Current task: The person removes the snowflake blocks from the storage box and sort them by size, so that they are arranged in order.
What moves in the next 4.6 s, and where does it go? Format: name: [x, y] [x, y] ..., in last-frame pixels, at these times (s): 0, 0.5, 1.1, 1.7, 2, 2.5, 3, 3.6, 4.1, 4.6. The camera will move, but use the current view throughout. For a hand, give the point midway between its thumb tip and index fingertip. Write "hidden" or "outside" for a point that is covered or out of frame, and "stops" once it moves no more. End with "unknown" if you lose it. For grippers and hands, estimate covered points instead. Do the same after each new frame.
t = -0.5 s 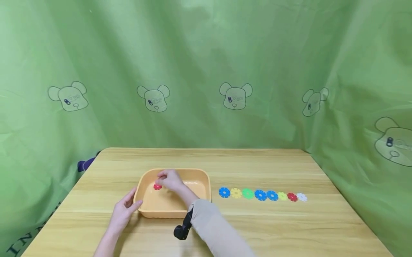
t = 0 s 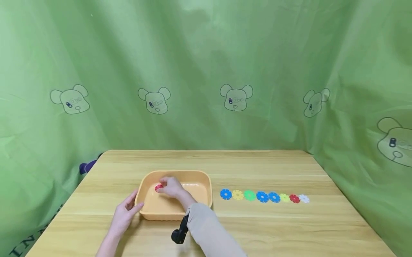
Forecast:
pink-red snowflake block: [159, 188] [159, 192] [160, 196] [161, 198] [163, 199] [175, 194] [189, 186] [224, 186] [258, 193] [292, 197]
right hand: [169, 185] [169, 191] [171, 196] [172, 198] [175, 197] [186, 191] [200, 183] [234, 183] [269, 190] [302, 194]

